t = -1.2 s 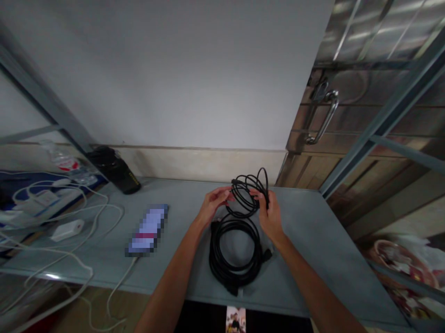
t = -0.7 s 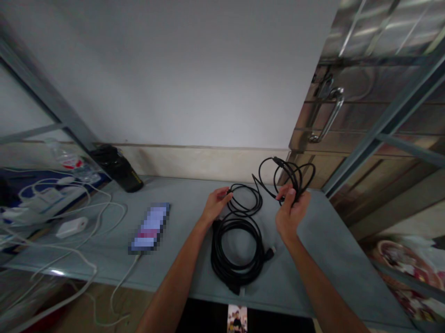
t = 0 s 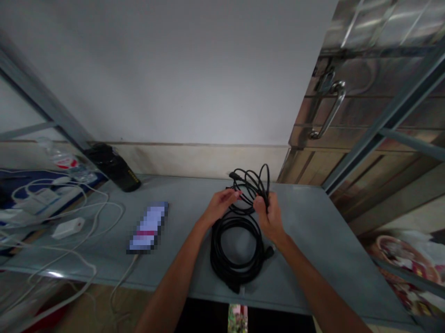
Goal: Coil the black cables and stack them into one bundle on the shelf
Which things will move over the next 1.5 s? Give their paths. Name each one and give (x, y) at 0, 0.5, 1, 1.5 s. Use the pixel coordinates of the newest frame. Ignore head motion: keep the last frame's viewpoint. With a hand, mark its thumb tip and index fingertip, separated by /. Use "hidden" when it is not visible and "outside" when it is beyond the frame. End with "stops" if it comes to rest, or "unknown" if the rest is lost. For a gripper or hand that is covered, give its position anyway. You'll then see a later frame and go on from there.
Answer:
thin black cable: (242, 198) (235, 189) (230, 189) (229, 189)
thin black cable: (254, 185) (269, 182) (294, 175) (250, 193)
left hand: (240, 194)/(241, 197) (220, 184)/(223, 185) (221, 185)/(214, 179) (225, 183)/(229, 182)
right hand: (255, 201)/(254, 200) (287, 185)/(280, 191) (294, 185)/(291, 190) (240, 206)/(241, 207)

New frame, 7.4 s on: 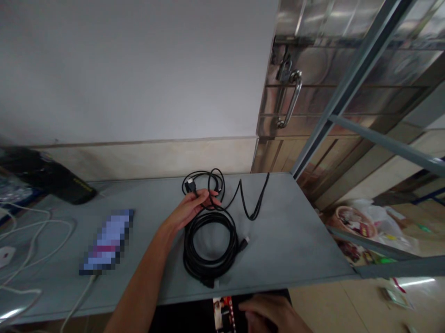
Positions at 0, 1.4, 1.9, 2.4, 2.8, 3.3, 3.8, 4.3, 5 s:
large bundle of coiled black cables: (211, 245) (211, 245) (211, 245) (211, 245) (222, 238) (264, 210) (263, 202) stops
thin black cable: (200, 185) (200, 185) (200, 185) (200, 185) (200, 185) (199, 186) (198, 191) (188, 190) (194, 191)
thin black cable: (233, 195) (266, 159) (236, 200) (213, 224) (223, 227) hidden hidden hidden hidden
left hand: (210, 193)/(217, 195) (162, 182)/(167, 174) (179, 188)/(184, 183) unknown

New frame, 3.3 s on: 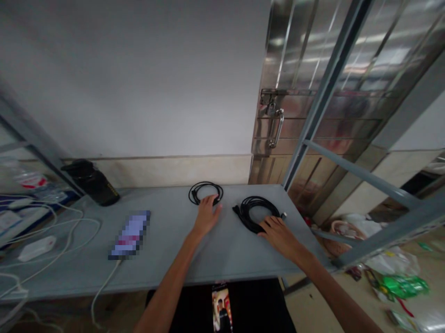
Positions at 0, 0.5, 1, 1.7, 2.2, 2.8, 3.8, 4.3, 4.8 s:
thin black cable: (206, 193) (204, 198) (196, 196) (201, 197) (200, 199) (206, 197) (207, 194) (236, 204) (236, 202)
left hand: (224, 206)/(222, 198) (209, 209)/(209, 209) (205, 203)/(202, 202) (191, 196)/(192, 189) (193, 197)/(196, 192) (179, 200)/(184, 195) (165, 202)/(170, 196) (158, 202)/(164, 197) (164, 203)/(170, 196)
right hand: (260, 234)/(259, 228) (229, 209)/(231, 205) (205, 214)/(204, 205) (202, 215)/(203, 209) (209, 207)/(206, 206) (225, 189)/(219, 193) (245, 182)/(240, 178) unknown

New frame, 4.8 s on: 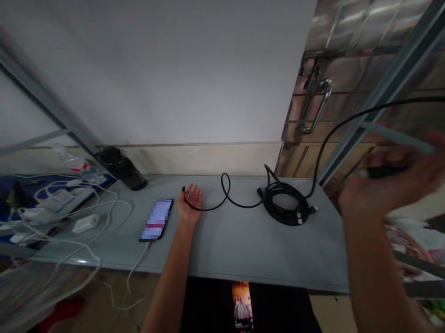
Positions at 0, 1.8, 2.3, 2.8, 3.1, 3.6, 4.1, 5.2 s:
large bundle of coiled black cables: (286, 203) (286, 203) (286, 203) (286, 203) (286, 203) (286, 203) (286, 203) (233, 216)
thin black cable: (261, 197) (226, 200) (226, 205) (223, 202) (221, 198) (226, 194) (272, 177) (232, 210)
left hand: (184, 191)/(189, 185) (211, 190)/(224, 188) (218, 205)/(227, 197) (219, 220)/(229, 216) (208, 188)/(217, 187) (211, 185)/(212, 197) (209, 191)/(224, 196) (219, 202)/(219, 191)
right hand: outside/(423, 143) (220, 218)/(219, 217) (224, 216)/(217, 219) (219, 220)/(222, 220) (219, 214)/(224, 212) (218, 214)/(218, 207) (258, 193)/(265, 192) (225, 216)/(229, 206)

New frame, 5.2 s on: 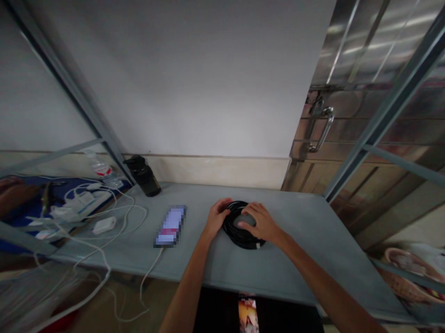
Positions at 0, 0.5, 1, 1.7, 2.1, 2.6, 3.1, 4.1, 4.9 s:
large bundle of coiled black cables: (244, 226) (247, 225) (245, 224) (245, 224) (245, 224) (245, 224) (245, 224) (295, 222) (294, 224)
thin black cable: (243, 220) (246, 220) (244, 217) (244, 217) (244, 217) (244, 217) (244, 217) (295, 215) (316, 202)
left hand: (232, 211)/(231, 201) (235, 203)/(236, 201) unknown
right hand: (238, 224)/(241, 216) (259, 202)/(258, 207) (272, 194)/(276, 210) (271, 197)/(277, 212) (270, 197)/(278, 214) (301, 251)/(307, 273) (283, 255)/(287, 260) (285, 236)/(290, 231) (326, 202)/(314, 210)

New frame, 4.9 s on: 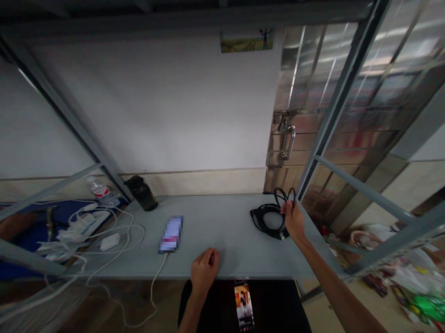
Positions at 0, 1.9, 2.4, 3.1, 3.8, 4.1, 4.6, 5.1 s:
thin black cable: (285, 203) hidden (254, 256) (225, 244) (226, 241) (217, 233) stops

